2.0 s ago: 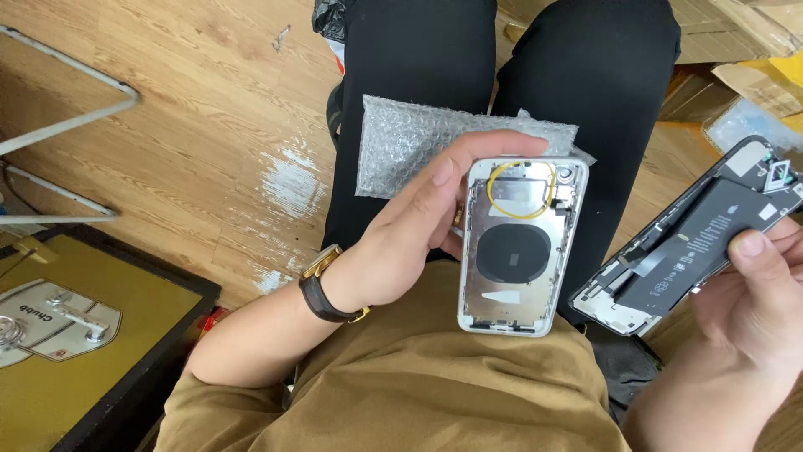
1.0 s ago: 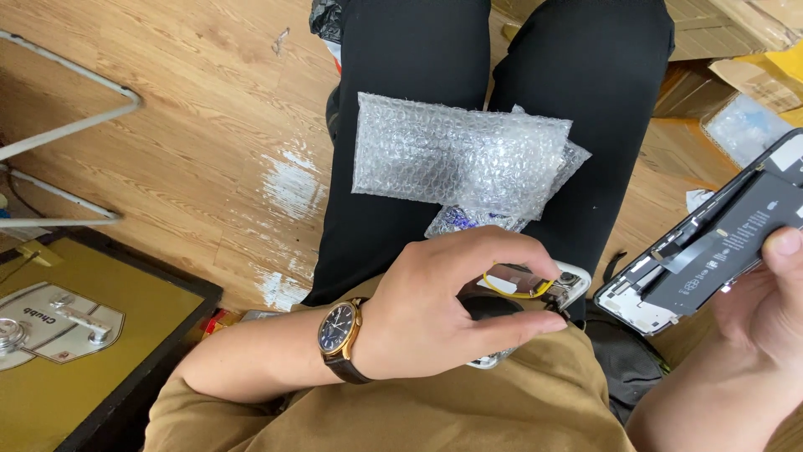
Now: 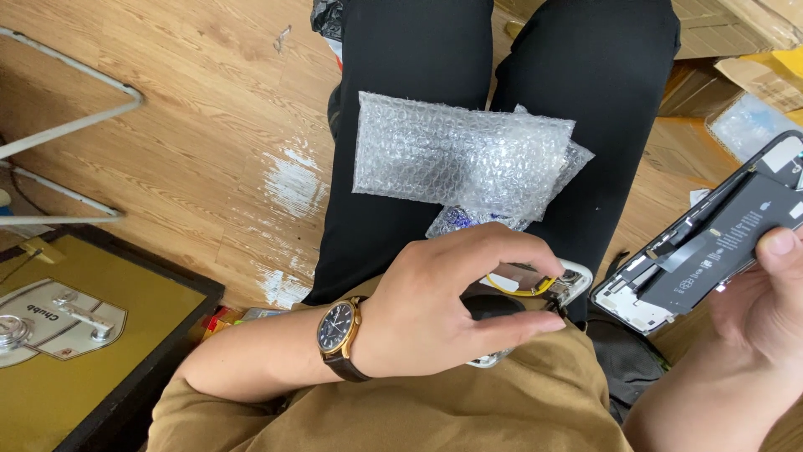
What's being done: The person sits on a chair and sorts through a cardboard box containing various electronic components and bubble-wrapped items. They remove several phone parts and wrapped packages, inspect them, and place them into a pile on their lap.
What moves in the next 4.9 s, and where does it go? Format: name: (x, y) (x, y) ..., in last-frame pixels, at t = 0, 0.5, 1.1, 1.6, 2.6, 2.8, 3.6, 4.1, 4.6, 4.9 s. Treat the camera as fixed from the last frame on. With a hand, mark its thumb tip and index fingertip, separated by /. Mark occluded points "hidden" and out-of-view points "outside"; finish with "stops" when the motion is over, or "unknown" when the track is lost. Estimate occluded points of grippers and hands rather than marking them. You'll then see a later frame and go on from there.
white phone back housing: (521, 304) (502, 303) (502, 316) (514, 273) (490, 225) (502, 204) (689, 221) (612, 237) (590, 254) (593, 258)
phone screen assembly with black battery: (711, 239) (719, 244) (717, 253) (590, 285) (482, 233) (497, 217) (688, 234) (620, 247) (603, 261) (609, 264)
large bubble wrap pouch: (462, 154) (462, 154) (462, 154) (462, 154) (462, 154) (462, 154) (467, 153) (483, 184) (476, 217) (490, 235)
left hand: (555, 321)/(552, 272) (471, 260)/(542, 249) (466, 258)/(542, 258) (486, 194)/(548, 189) (465, 152)/(485, 125) (454, 140)/(479, 106) (473, 223)/(528, 101) (476, 232)/(544, 128) (505, 274)/(546, 177) (520, 297)/(568, 203)
right hand: (768, 235)/(769, 179) (785, 239)/(791, 190) (790, 244)/(779, 205) (630, 284)/(699, 226) (500, 293)/(501, 208) (579, 268)/(492, 196) (669, 260)/(685, 202) (609, 280)/(609, 221) (605, 239)/(578, 199) (656, 186)/(587, 210)

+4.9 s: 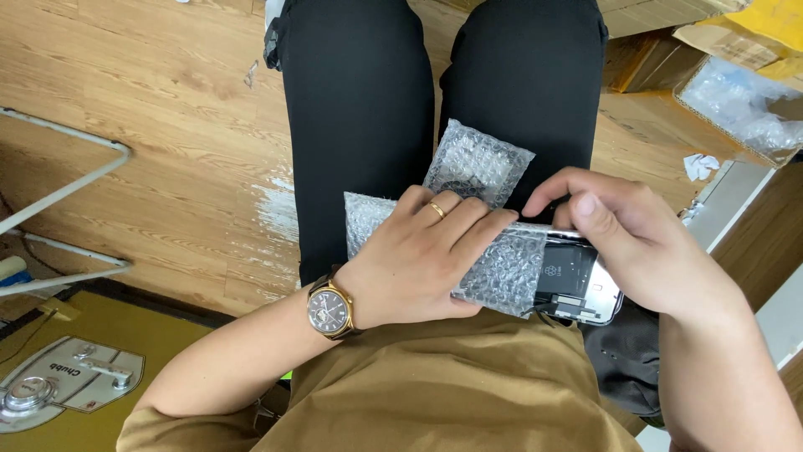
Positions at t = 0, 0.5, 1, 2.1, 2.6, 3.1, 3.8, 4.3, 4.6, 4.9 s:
white phone back housing: (540, 267) (538, 227) (525, 245) hidden hidden hidden hidden hidden hidden hidden
phone screen assembly with black battery: (555, 272) (548, 232) (530, 253) hidden hidden hidden hidden hidden hidden hidden
large bubble wrap pouch: (444, 254) (454, 229) (447, 247) (270, 240) (445, 302) (352, 224) (315, 195) (430, 153) (395, 98) (401, 104)
bubble-wrapped phone part with blue writing: (474, 173) (474, 173) (474, 173) (453, 190) (474, 266) (385, 195) (342, 182) (461, 166) (428, 117) (435, 120)
left hand: (485, 310)/(509, 216) (517, 265)/(511, 178) (529, 260)/(513, 177) (263, 263)/(275, 247) (451, 324)/(442, 290) (380, 258)/(256, 166) (291, 167)/(291, 133) (429, 164)/(437, 131) (399, 77)/(400, 62) (402, 80)/(399, 60)
right hand: (574, 197)/(529, 220) (582, 241)/(578, 219) (547, 258)/(524, 227) (457, 237)/(500, 220) (464, 276)/(473, 232) (519, 328)/(470, 190) unknown

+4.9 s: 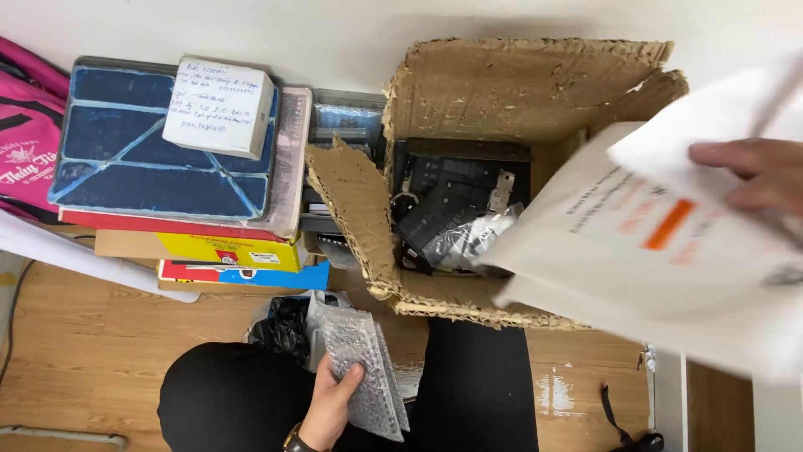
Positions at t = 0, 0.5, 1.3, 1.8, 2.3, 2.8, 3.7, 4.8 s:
large bubble wrap pouch: (361, 373) (151, 418) (143, 396) (152, 386) (184, 372) (232, 414) (504, 378) (507, 428)
bubble-wrapped phone part with blue writing: (390, 374) (180, 401) (186, 380) (190, 380) (204, 358) (264, 405) hidden hidden
white paper envelope with orange logo: (665, 226) (495, 447) (335, 315) (339, 323) (336, 331) stops
worn open cardboard box: (502, 182) (502, 182) (502, 182) (502, 182) (502, 182) (502, 182) (531, 196) (551, 249)
left hand: (357, 362)/(355, 339) (126, 424)/(157, 388) (123, 390)/(151, 381) (128, 377)/(158, 369) (169, 358)/(197, 347) (239, 423)/(218, 388) (454, 358)/(455, 355) (465, 392)/(451, 397)
right hand: (760, 237)/(730, 212) (533, 430)/(518, 434) (314, 344)/(332, 342) (340, 346)/(353, 345) (495, 388)/(483, 353) (556, 384)/(540, 353) (534, 150)/(498, 121) (507, 278)/(514, 277)

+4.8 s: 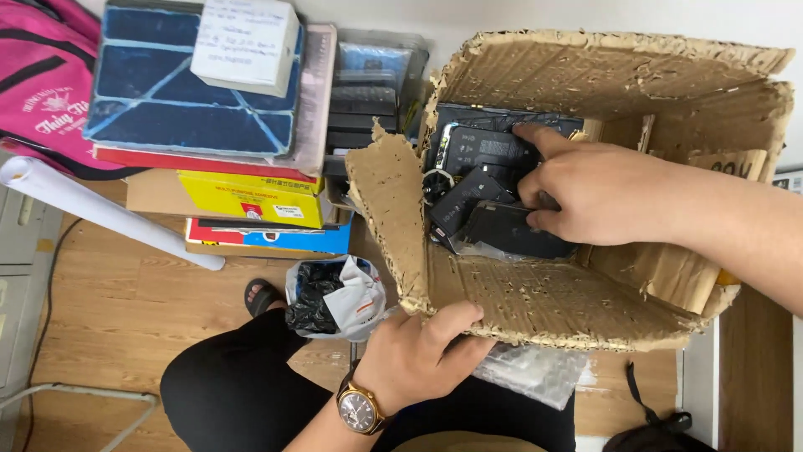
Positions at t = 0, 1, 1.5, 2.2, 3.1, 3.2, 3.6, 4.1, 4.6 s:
large bubble wrap pouch: (527, 372) (540, 384) (525, 409) (519, 354) (457, 254) (425, 235) (466, 271) (475, 349) (582, 401)
worn open cardboard box: (577, 195) (574, 201) (559, 240) (518, 192) (522, 151) (504, 135) (531, 162) (488, 184) (563, 216)
stack of large flat black batteries: (502, 136) (501, 150) (502, 250) outside outside (760, 368) (762, 233) (717, 188) hidden
left hand: (484, 337)/(469, 341) (498, 352)/(481, 355) (484, 378)/(474, 375) (470, 332)/(474, 338) (475, 272)/(428, 234) (447, 252)/(391, 228) (486, 283)/(450, 250) (436, 298)/(401, 278) (517, 372)/(514, 364)
right hand: (529, 225)/(537, 227) (551, 203)/(523, 116) (560, 251)/(551, 257) outside outside (765, 373)/(757, 370) (763, 239)/(786, 232) (744, 171)/(748, 157) (701, 312)/(623, 225)

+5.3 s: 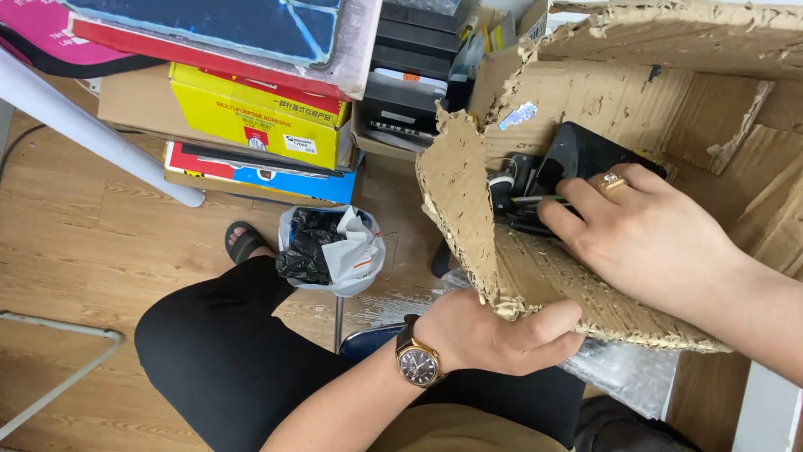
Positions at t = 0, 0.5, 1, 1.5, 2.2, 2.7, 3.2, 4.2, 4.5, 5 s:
large bubble wrap pouch: (621, 370) (613, 366) (573, 343) (490, 339) (438, 339) (536, 376) (614, 382) (614, 388) (617, 384) (609, 390)
worn open cardboard box: (627, 176) (635, 177) (592, 157) (521, 151) (478, 143) (535, 173) (626, 181) (630, 197) (623, 192) (622, 192)
bunch of phone screen and plastic-bagged parts: (552, 216) (718, 153) outside outside outside (728, 171) hidden hidden hidden hidden
stack of glossy black phones and frames: (596, 161) (596, 161) (596, 161) (596, 161) (596, 161) (596, 161) (596, 161) (574, 218) (581, 217) (582, 237)
left hand: (574, 346)/(572, 326) (563, 337)/(559, 324) (531, 309)/(527, 308) (456, 298)/(444, 282) (402, 320)/(398, 278) (492, 341)/(469, 311) (556, 345)/(548, 339) (561, 357)/(560, 336) stops
right hand: (585, 211)/(562, 209) (726, 142)/(742, 88) outside outside outside (737, 158)/(759, 161) (789, 276)/(739, 199) (601, 275)/(581, 152) (609, 275)/(580, 151) (607, 281)/(589, 218)

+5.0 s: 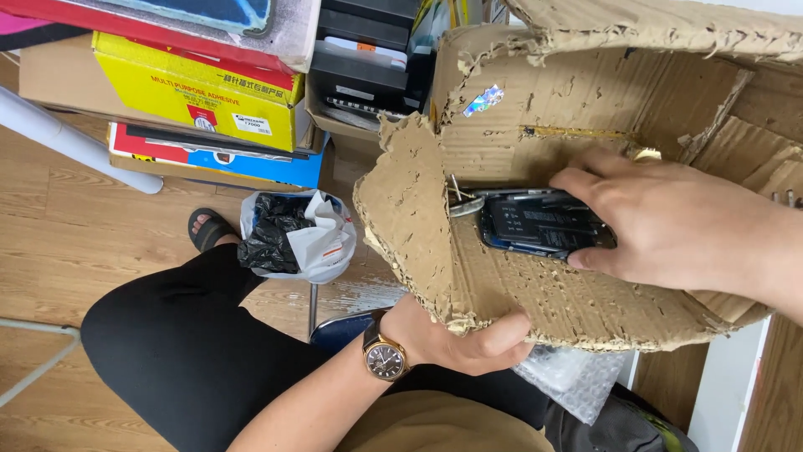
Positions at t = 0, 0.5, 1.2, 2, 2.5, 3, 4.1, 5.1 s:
large bubble wrap pouch: (571, 380) (573, 380) (582, 366) (598, 361) (569, 355) (561, 362) (481, 360) (592, 371)
worn open cardboard box: (587, 176) (588, 176) (577, 171) (575, 175) (571, 163) (583, 174) (488, 160) (581, 184)
stack of glossy black phones and frames: (548, 222) (535, 219) (534, 205) (528, 184) (575, 198) hidden (719, 170) hidden
left hand: (520, 345)/(523, 323) (519, 345)/(513, 327) (528, 330)/(527, 310) (546, 337)/(543, 321) (522, 325)/(517, 321) (507, 321)/(505, 328) (450, 313)/(425, 304) (536, 327)/(533, 314)
right hand: (573, 267)/(555, 203) (582, 269)/(582, 225) (573, 221)/(532, 177) (561, 220)/(534, 158) (608, 239)/(603, 178) unknown

